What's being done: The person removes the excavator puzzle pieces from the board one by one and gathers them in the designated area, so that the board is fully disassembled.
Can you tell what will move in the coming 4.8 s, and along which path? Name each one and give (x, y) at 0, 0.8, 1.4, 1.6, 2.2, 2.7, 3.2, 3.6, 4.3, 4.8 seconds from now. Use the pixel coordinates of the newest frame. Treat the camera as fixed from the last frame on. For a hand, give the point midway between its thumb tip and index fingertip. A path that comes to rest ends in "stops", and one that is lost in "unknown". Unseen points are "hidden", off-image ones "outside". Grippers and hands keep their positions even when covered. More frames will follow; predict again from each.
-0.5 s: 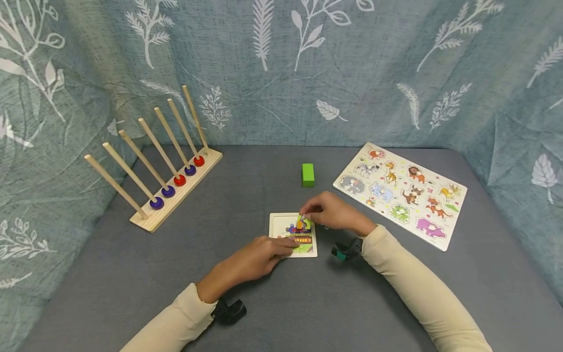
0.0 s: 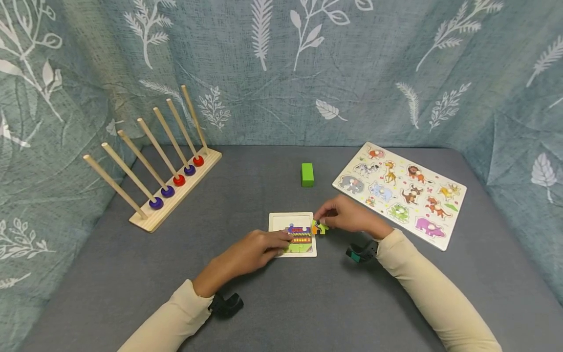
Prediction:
right hand: (306, 220) (313, 227) (297, 221) (291, 221) (281, 221) stops

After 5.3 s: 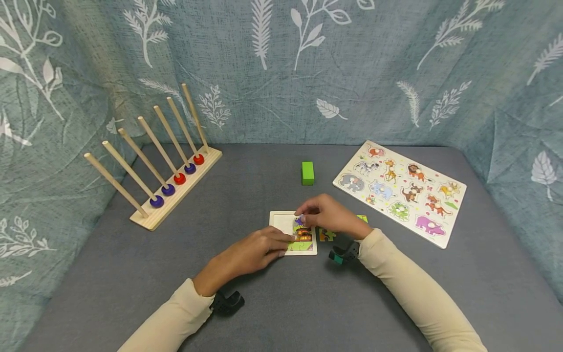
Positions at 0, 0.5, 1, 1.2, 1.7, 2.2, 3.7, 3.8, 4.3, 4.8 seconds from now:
purple jigsaw piece with orange stripe: (302, 224) (319, 224) (335, 229) (341, 232) (344, 233) (344, 235) stops
right hand: (288, 216) (304, 214) (321, 219) (325, 222) (328, 224) (330, 225) (295, 221) (294, 220) stops

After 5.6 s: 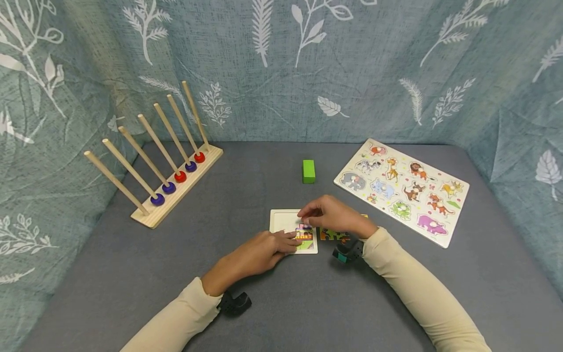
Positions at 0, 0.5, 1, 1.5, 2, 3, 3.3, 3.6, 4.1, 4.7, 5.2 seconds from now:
purple and red jigsaw piece with orange stripe: (305, 230) (306, 229) (306, 228) (317, 223) (337, 221) (359, 231) stops
left hand: (283, 249) (284, 249) (283, 249) (283, 249) (283, 249) (283, 249) (283, 248) (284, 249) (284, 249) (279, 240) (271, 234)
right hand: (290, 218) (288, 221) (292, 223) (303, 218) (324, 217) (343, 227) (342, 225) (342, 227) (345, 224) (333, 219) (309, 221)

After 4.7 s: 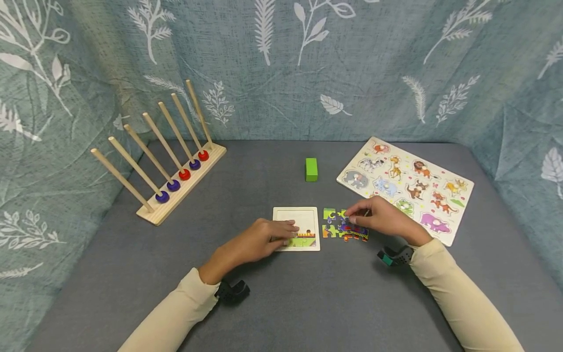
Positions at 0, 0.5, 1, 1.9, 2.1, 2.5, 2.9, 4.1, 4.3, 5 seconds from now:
green corner jigsaw piece with blue patch: (283, 242) (283, 242) (283, 242) (283, 239) (283, 239) (283, 239) (283, 239) (289, 237) (293, 236) (310, 234)
left hand: (282, 238) (274, 231) (272, 236) (272, 235) (272, 235) (271, 233) (271, 233) (275, 238) (274, 236) (279, 236)
right hand: (335, 217) (312, 219) (290, 229) (277, 228) (275, 228) (275, 229) (275, 230) (277, 225) (281, 224) (297, 221)

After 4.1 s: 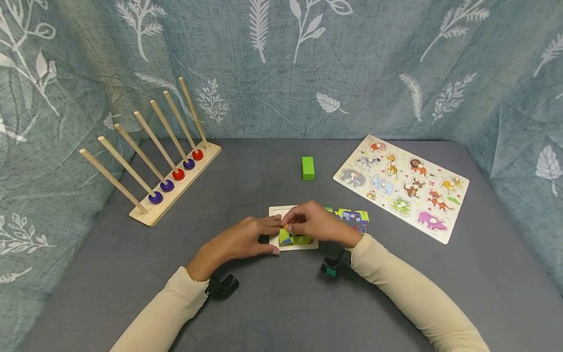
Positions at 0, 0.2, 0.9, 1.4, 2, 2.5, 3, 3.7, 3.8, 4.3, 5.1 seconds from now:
green corner jigsaw piece with blue patch: (286, 238) (290, 236) (307, 234) (316, 235) (326, 243) (329, 248) stops
right hand: (274, 226) (278, 225) (295, 222) (303, 223) (311, 233) (315, 239) (315, 240) (314, 238) (315, 238) (314, 231) (296, 231)

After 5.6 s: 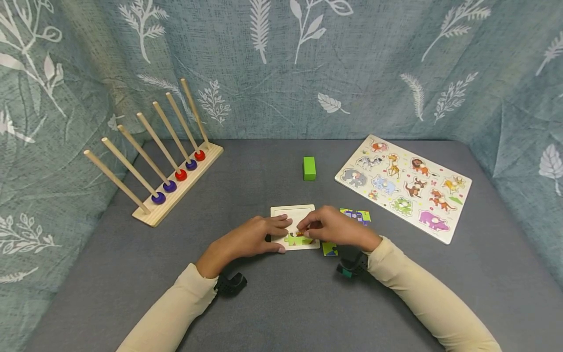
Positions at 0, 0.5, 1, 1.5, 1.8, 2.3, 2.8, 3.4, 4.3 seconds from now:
light green edge jigsaw piece: (294, 241) (294, 239) (294, 239) (295, 239) (294, 240) (295, 239) (306, 234) (323, 236) (344, 248)
right hand: (290, 230) (289, 231) (285, 233) (284, 232) (283, 232) (284, 230) (294, 226) (311, 227) (332, 239)

